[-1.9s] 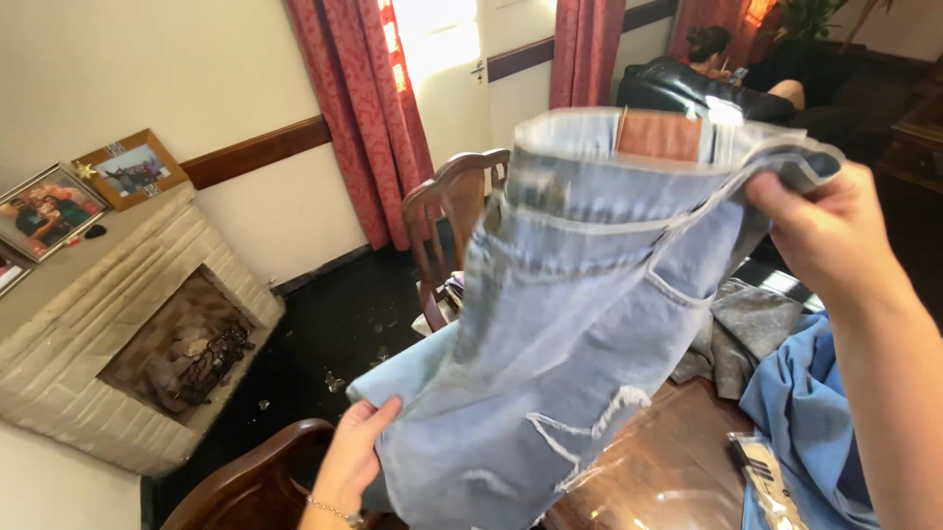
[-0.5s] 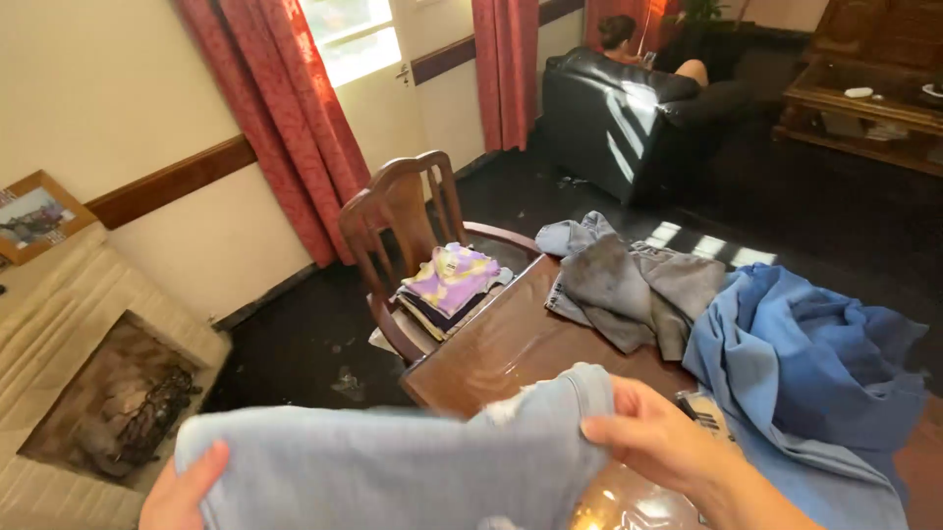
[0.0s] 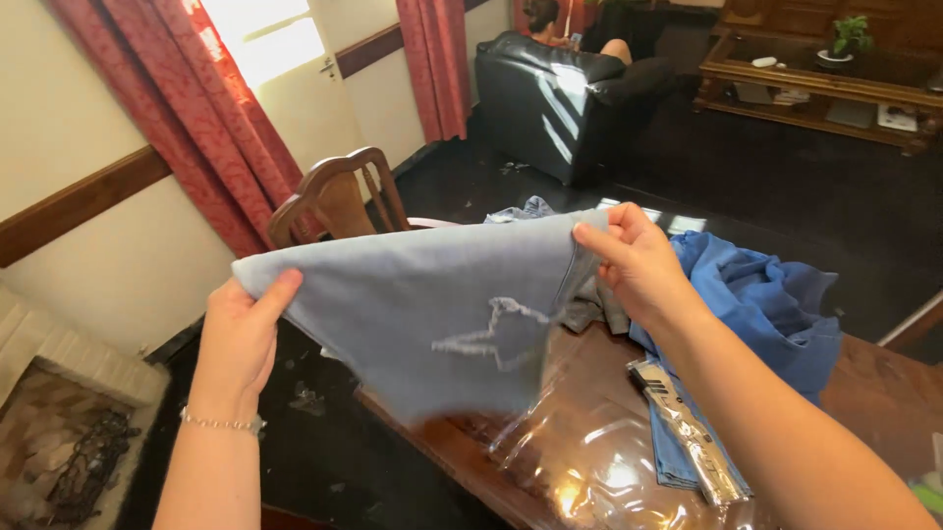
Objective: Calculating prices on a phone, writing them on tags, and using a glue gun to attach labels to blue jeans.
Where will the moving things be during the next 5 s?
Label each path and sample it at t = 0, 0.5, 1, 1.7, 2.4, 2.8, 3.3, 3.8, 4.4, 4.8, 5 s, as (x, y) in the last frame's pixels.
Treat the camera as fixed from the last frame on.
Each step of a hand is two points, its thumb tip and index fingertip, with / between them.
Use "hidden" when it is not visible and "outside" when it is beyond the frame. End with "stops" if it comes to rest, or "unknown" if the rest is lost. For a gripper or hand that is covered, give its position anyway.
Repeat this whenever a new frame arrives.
light blue jeans with star patch: (442, 309) (514, 400) (516, 429) (531, 434) (539, 353) (538, 383) (538, 322) (523, 433) (510, 438) stops
white printed price tag: hidden hidden (486, 296) (486, 296) (486, 296) (491, 322) (521, 209) (508, 290) stops
left hand: (305, 270)/(302, 263) (464, 415)/(462, 410) (436, 509)/outside (458, 438)/(442, 431) unknown
right hand: (568, 228)/(593, 226) (595, 493)/(607, 487) (593, 525)/(596, 511) (598, 447)/(616, 445) (583, 401)/(598, 404) (602, 388)/(602, 371) (603, 384)/(611, 369) (583, 461)/(607, 449) (581, 444)/(583, 431) (582, 462)/(587, 446) (568, 437)/(573, 421)

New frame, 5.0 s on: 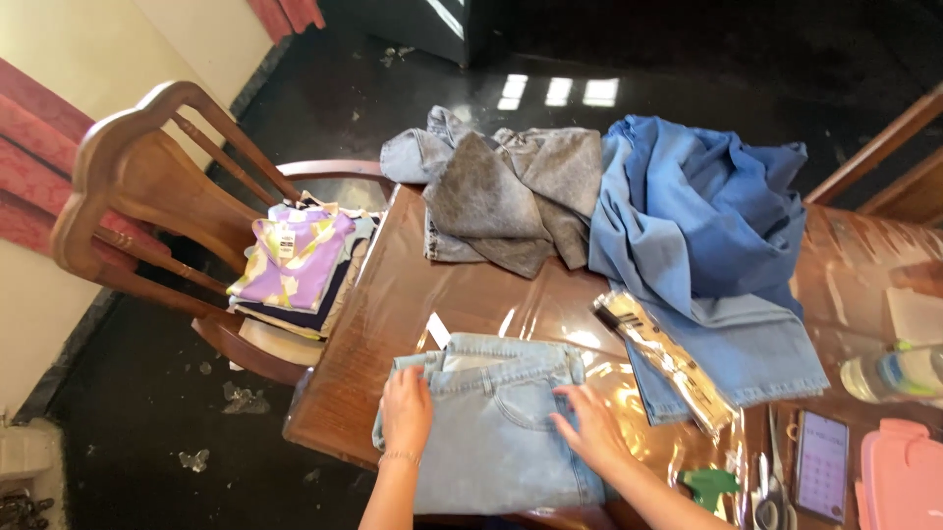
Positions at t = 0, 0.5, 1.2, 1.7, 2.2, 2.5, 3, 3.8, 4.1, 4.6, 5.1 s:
white printed price tag: (438, 330) (421, 317) (441, 335) (449, 347) (459, 353) (458, 361) (446, 368) stops
left hand: (423, 381)/(423, 376) (457, 389)/(453, 379) (457, 380)/(457, 379) (452, 374)/(447, 366) (467, 400)/(463, 368) (471, 400)/(457, 364) (439, 414)/(409, 385) (457, 422)/(417, 420) (453, 427)/(423, 422) (426, 427)/(409, 427) (443, 432)/(436, 420)
right hand: (553, 416)/(554, 395) (434, 333)/(447, 328) (460, 350)/(452, 343) (467, 350)/(463, 353) (485, 361)/(465, 353) (482, 358)/(463, 354) (549, 379)/(551, 352) (566, 438)/(585, 414) (569, 432)/(579, 412) (568, 426)/(581, 400) (564, 439)/(554, 407)

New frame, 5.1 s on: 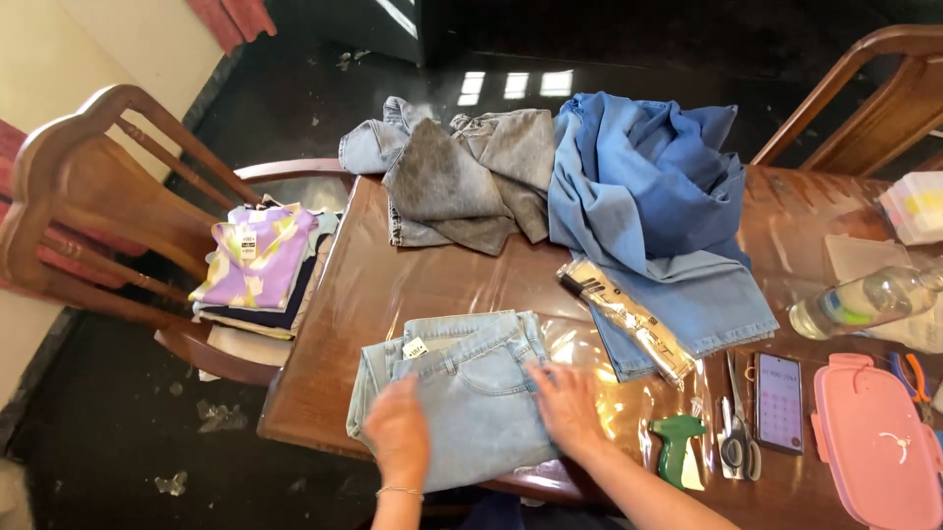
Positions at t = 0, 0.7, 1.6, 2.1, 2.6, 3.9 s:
light blue jeans with star patch: (460, 400) (462, 394) (458, 390) (456, 390) (465, 392) (457, 381)
left hand: (418, 400)/(410, 388) (458, 405)/(473, 392) (454, 398)/(463, 393) (459, 401)/(465, 394) (475, 421)/(480, 392) (453, 369)/(459, 361)
right hand: (538, 396)/(526, 365) (498, 412)/(482, 389) (481, 402)/(480, 378) (485, 378)/(481, 376) (495, 359)/(475, 370) (507, 384)/(501, 370)

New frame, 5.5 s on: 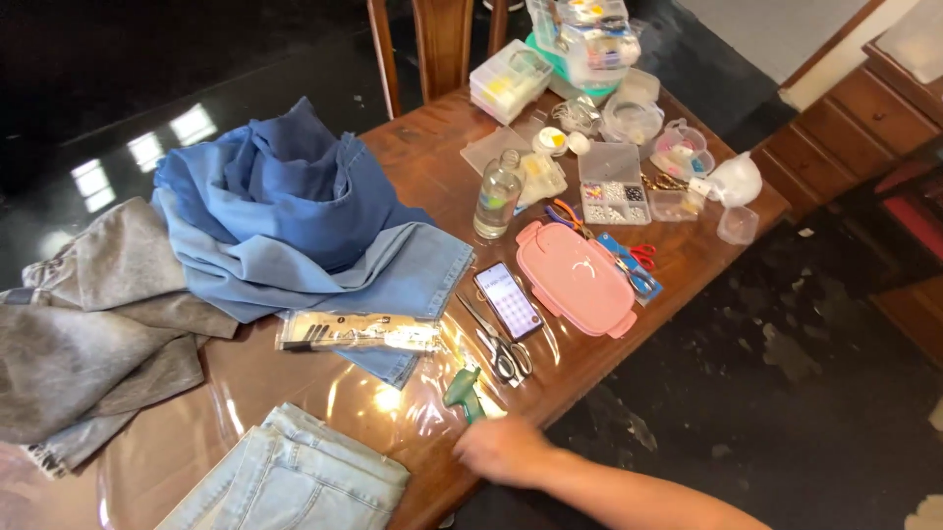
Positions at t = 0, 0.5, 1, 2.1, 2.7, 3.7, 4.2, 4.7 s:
light blue jeans with star patch: (295, 483) outside (301, 513) stops
black-handled scissors: (498, 346) (498, 346) hidden outside outside outside (516, 430) (566, 372)
right hand: (470, 454)/(464, 454) (498, 375)/(509, 350) unknown

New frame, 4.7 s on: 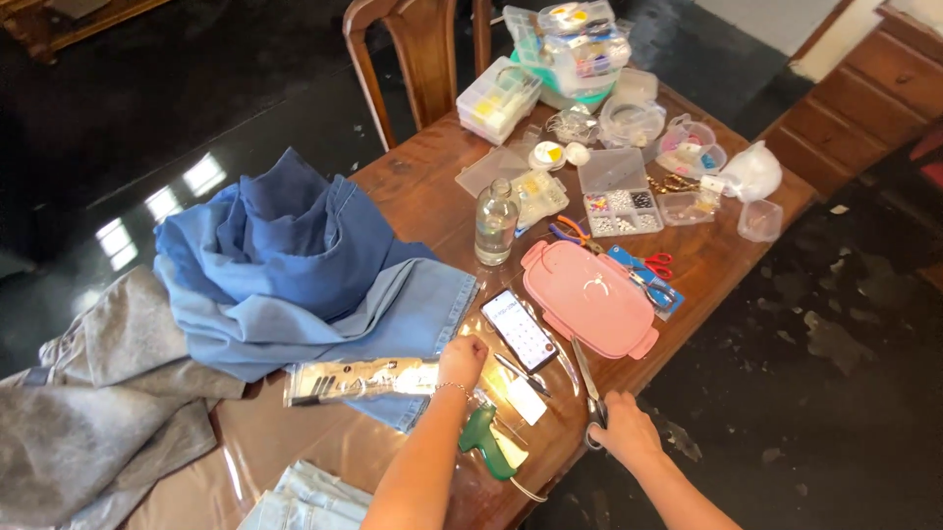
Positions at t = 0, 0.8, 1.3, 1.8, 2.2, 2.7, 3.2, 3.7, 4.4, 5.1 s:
light blue jeans with star patch: (309, 503) (309, 503) (309, 503) (309, 503) (309, 503) (309, 503) (309, 503) (309, 503) (309, 503) outside
green tagging gun: (483, 440) (480, 441) (482, 424) (525, 434) (541, 441) (545, 434) (496, 458) (457, 490) outside outside
white printed price tag: hidden outside outside (479, 442) (515, 434) (516, 426) (448, 465) (420, 506) outside outside
left hand: (481, 352)/(483, 356) outside/(451, 518) outside/(442, 515) (459, 439)/(467, 425) (466, 384)/(477, 380) (471, 384)/(474, 368) (438, 481)/(437, 475) outside/(408, 525) outside outside
right hand: (592, 428)/(605, 416) (478, 472)/(496, 433) (477, 460)/(491, 422) (505, 451)/(499, 441) (524, 452)/(522, 455) (531, 445)/(524, 430) (475, 481)/(463, 465) outside outside outside

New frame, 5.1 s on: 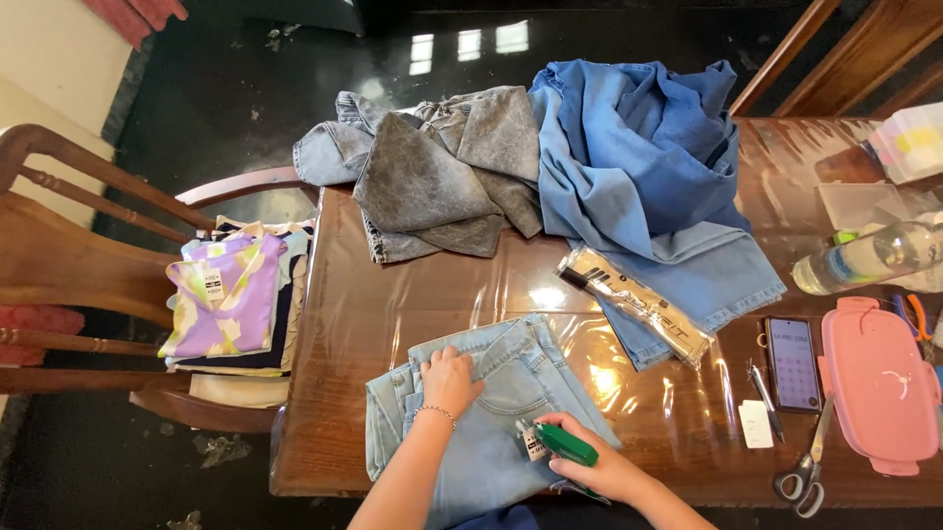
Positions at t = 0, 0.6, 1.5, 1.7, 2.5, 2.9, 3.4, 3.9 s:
light blue jeans with star patch: (486, 417) (486, 415) (480, 416) (484, 416) (496, 412) (515, 394) (533, 388) (488, 409)
black-handled scissors: (809, 464) (809, 464) (809, 464) (809, 464) (809, 464) (809, 464) (814, 470) (821, 497)
green tagging gun: (564, 445) (562, 457) (573, 462) (575, 459) (639, 408) (617, 401) (626, 405) (626, 405)
white printed price tag: (532, 442) (523, 445) (531, 453) (533, 449) hidden hidden (641, 372) (641, 372)
left hand: (482, 384)/(467, 376) (478, 418)/(504, 390) (506, 427)/(525, 383) (500, 386)/(516, 369) (494, 342)/(497, 347) (503, 335)/(504, 337) (498, 343)/(499, 344) (500, 343)/(506, 343)
right hand: (552, 461)/(537, 427) (545, 464)/(528, 431) (548, 470)/(532, 439) (553, 471)/(535, 438) (642, 425)/(649, 369) (642, 426)/(641, 369) (810, 489)/(837, 492) (814, 503)/(818, 496)

